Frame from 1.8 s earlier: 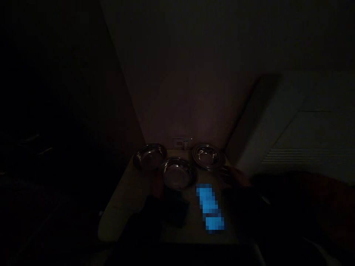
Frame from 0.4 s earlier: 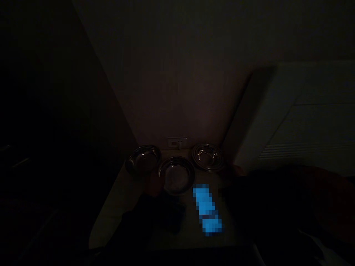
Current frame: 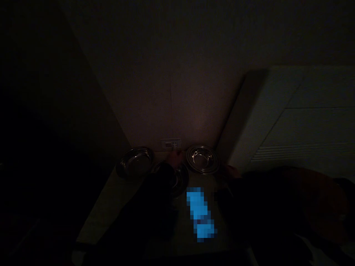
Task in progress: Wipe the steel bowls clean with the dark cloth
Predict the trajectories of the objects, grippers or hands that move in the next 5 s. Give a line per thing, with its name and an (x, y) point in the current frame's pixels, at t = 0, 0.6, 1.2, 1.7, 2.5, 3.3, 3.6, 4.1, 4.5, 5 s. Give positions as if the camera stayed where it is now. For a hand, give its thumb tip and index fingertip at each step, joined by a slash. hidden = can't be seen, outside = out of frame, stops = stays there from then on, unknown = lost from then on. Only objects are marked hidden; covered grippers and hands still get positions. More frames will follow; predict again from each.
stack of steel bowls: (202, 160) (203, 158) (186, 157) (170, 170) (170, 178) (170, 177) (181, 169) (196, 160) stops
left hand: (183, 152)/(183, 154) (192, 149)/(190, 151) (170, 152)/(170, 154) (152, 168)/(153, 168) (154, 177)/(155, 177) (154, 176)/(156, 178) (165, 168)/(167, 170) (182, 158)/(183, 160) stops
right hand: (220, 162)/(219, 161) (221, 160)/(220, 160) (206, 157)/(204, 157) (192, 164)/(190, 166) (187, 171)/(188, 169) (189, 170)/(189, 169) (199, 163)/(197, 163) (211, 157)/(211, 156) (213, 154)/(213, 153) unknown

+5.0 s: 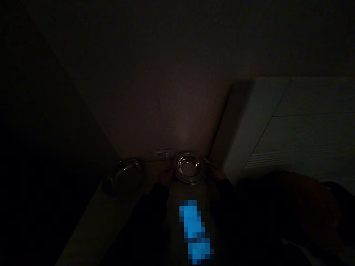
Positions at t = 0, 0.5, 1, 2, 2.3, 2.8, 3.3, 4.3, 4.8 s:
dark cloth: (152, 240) (152, 240) (150, 241) (141, 250) (137, 253) outside (157, 250) (160, 248) (156, 248)
left hand: (175, 166)/(176, 169) (150, 186)/(151, 184) (140, 246)/(138, 234) (126, 245)/(132, 230) (118, 235)/(129, 237) (129, 251)/(134, 228) (147, 260)/(145, 234) (132, 245)/(136, 235) (115, 204)/(116, 199)

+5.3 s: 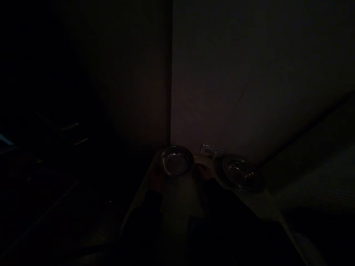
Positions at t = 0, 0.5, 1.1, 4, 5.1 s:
steel bowl: (177, 162) (176, 161) (176, 162) (162, 244) (170, 238)
left hand: (165, 165)/(164, 163) (164, 163)/(160, 156) (163, 164)/(160, 157) (132, 246)/(139, 234) (140, 238)/(147, 234)
right hand: (193, 164)/(193, 163) (190, 161)/(191, 160) (189, 160)/(190, 158) (207, 234)/(207, 220) (207, 235)/(209, 221)

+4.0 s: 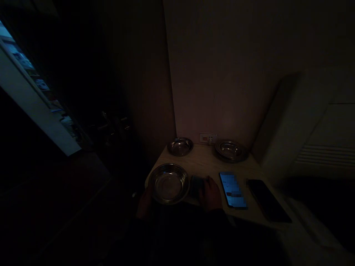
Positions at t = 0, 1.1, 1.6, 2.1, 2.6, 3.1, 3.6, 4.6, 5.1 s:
steel bowl: (169, 184) (174, 180) (176, 178) (177, 179) (177, 178) (176, 177) (176, 179) (180, 180) (180, 176)
dark cloth: (198, 187) (198, 187) (198, 187) (198, 187) (198, 187) (198, 187) (204, 192) (208, 192) (213, 190)
left hand: (152, 183)/(155, 183) (156, 180)/(160, 184) (160, 174)/(162, 176) (159, 176)/(162, 178) (160, 176)/(163, 180) (160, 177)/(162, 178) (160, 176)/(162, 178) (165, 171)/(166, 170) (167, 170)/(167, 165)
right hand: (202, 188)/(202, 180) (202, 188)/(204, 181) (202, 188)/(203, 181) (201, 188)/(202, 182) (201, 188)/(202, 182) (203, 188)/(204, 179) (209, 189)/(214, 182) (212, 186)/(215, 179) (216, 182)/(220, 182)

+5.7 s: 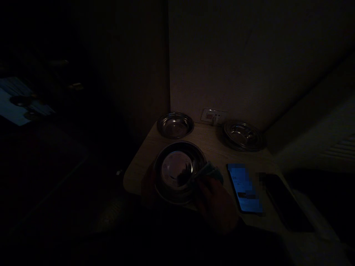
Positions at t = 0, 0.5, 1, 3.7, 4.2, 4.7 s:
steel bowl: (180, 172) (184, 172) (188, 173) stops
dark cloth: (205, 179) (207, 183) (204, 186) (183, 186) (179, 181) (176, 174)
left hand: (157, 164)/(159, 156) (165, 163)/(168, 155) (162, 170)/(168, 160) (162, 162)/(172, 162) (162, 163)/(166, 164) (168, 167)/(170, 163)
right hand: (198, 194)/(194, 180) (198, 203)/(194, 189) (194, 203)/(188, 190) (180, 187)/(178, 190) (174, 178)/(172, 176) (176, 169)/(173, 166)

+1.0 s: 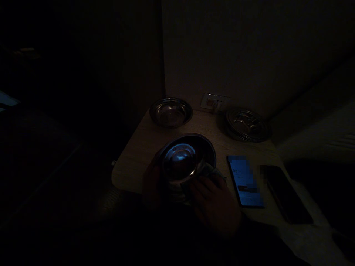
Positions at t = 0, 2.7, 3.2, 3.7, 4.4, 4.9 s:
dark cloth: (203, 180) (180, 179) (175, 174) (172, 167) (174, 173) (196, 177)
left hand: (155, 165)/(163, 152) (156, 154)/(168, 154) (157, 156)/(161, 155) (163, 160)/(166, 155) (161, 159)/(164, 157) (154, 158)/(163, 155)
right hand: (192, 198)/(186, 185) (177, 182)/(174, 184) (171, 172)/(168, 169) (172, 162)/(169, 159) (172, 168)/(167, 165) (193, 185)/(187, 185)

